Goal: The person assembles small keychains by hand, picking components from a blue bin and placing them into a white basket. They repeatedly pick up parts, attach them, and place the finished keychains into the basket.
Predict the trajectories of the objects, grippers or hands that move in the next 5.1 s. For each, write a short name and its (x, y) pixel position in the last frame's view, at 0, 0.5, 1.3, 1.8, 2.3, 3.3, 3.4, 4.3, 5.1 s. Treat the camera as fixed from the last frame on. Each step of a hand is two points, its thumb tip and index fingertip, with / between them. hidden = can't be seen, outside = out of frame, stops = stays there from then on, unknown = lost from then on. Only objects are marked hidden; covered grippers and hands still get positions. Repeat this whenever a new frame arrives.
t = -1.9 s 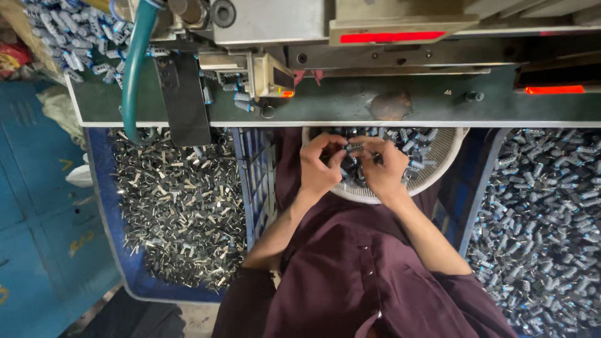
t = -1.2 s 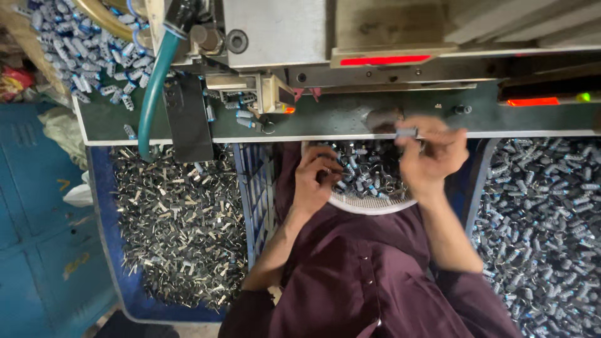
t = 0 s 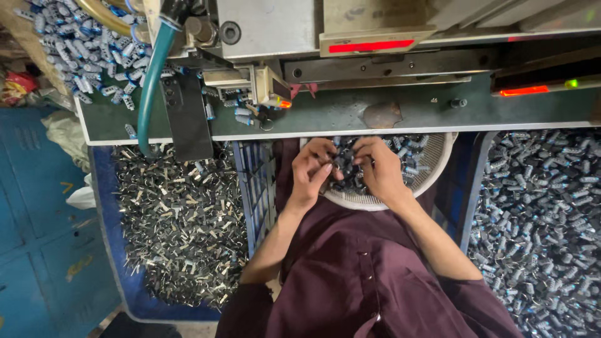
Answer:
small grey-blue cylindrical component: (346, 157) (345, 167) (409, 77) hidden hidden hidden hidden hidden hidden
small grey-blue cylindrical component: hidden hidden hidden hidden (343, 172) (348, 160) (346, 160) (352, 161) (344, 165)
left hand: (332, 166)/(326, 159) (338, 172)/(335, 163) (345, 178)/(342, 179) (331, 190)/(322, 193) (340, 181)/(336, 170) (332, 169)/(334, 161) (333, 166)/(333, 160) (331, 171)/(327, 156) (333, 167)/(333, 156)
right hand: (361, 158)/(356, 151) (352, 169)/(352, 160) (418, 82)/(430, 78) (377, 141)/(372, 140) (351, 173)/(348, 160) (354, 160)/(368, 153) (350, 162)/(362, 152) (347, 167)/(350, 156) (356, 165)/(357, 163)

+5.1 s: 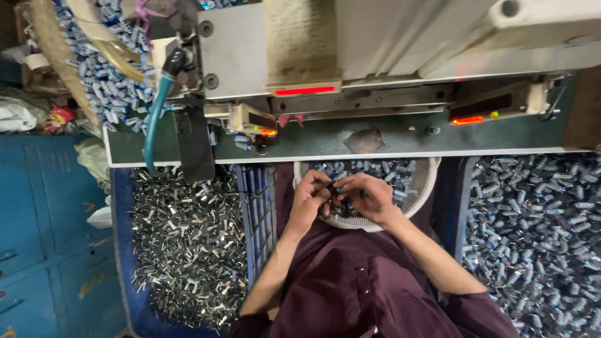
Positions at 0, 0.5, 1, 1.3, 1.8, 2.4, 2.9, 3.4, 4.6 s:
small grey-blue cylindrical component: (337, 190) (342, 190) (351, 186) (344, 188) (367, 177) hidden hidden hidden hidden
small grey-blue cylindrical component: hidden hidden hidden (317, 196) (331, 206) (297, 201) (301, 199) (310, 194) hidden
left hand: (328, 192)/(328, 181) (328, 194)/(327, 182) (306, 207)/(315, 201) (335, 192)/(330, 178) (334, 195)/(338, 180) (320, 191)/(322, 189) (323, 190)/(327, 189) (330, 188)/(329, 179) (336, 200)/(330, 195)
right hand: (347, 190)/(347, 187) (351, 186)/(363, 171) (347, 193)/(344, 179) (348, 188)/(346, 178) (368, 176)/(377, 178) (382, 82)/(372, 83) (362, 170)/(346, 163) (348, 194)/(344, 182) (388, 97)/(373, 92)

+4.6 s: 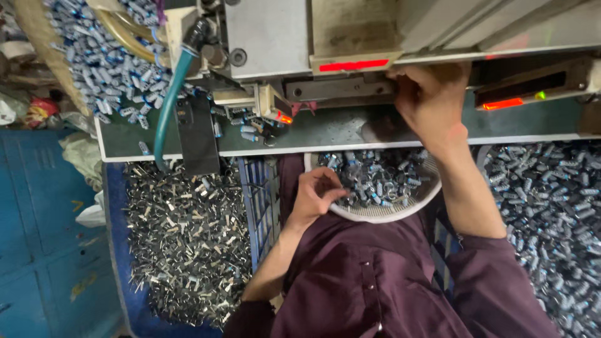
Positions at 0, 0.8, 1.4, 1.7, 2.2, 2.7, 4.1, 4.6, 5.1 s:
small grey-blue cylindrical component: hidden hidden (350, 179) (348, 182) (404, 96) (382, 63) hidden hidden hidden
small grey-blue cylindrical component: hidden hidden hidden hidden hidden hidden (352, 174) (400, 126) hidden
left hand: (344, 192)/(338, 187) (327, 185)/(318, 183) (343, 184)/(340, 171) (339, 182)/(337, 176) (334, 187)/(327, 178) (333, 191)/(326, 181) (340, 177)/(339, 170) (333, 179)/(332, 176) (329, 174)/(328, 172)
right hand: (407, 82)/(392, 76) (354, 186)/(361, 165) (358, 180)/(353, 172) (352, 182)/(356, 176) (411, 102)/(420, 98) (404, 78)/(394, 80) (357, 175)/(364, 167) (408, 124)/(420, 125) (401, 123)/(387, 129)

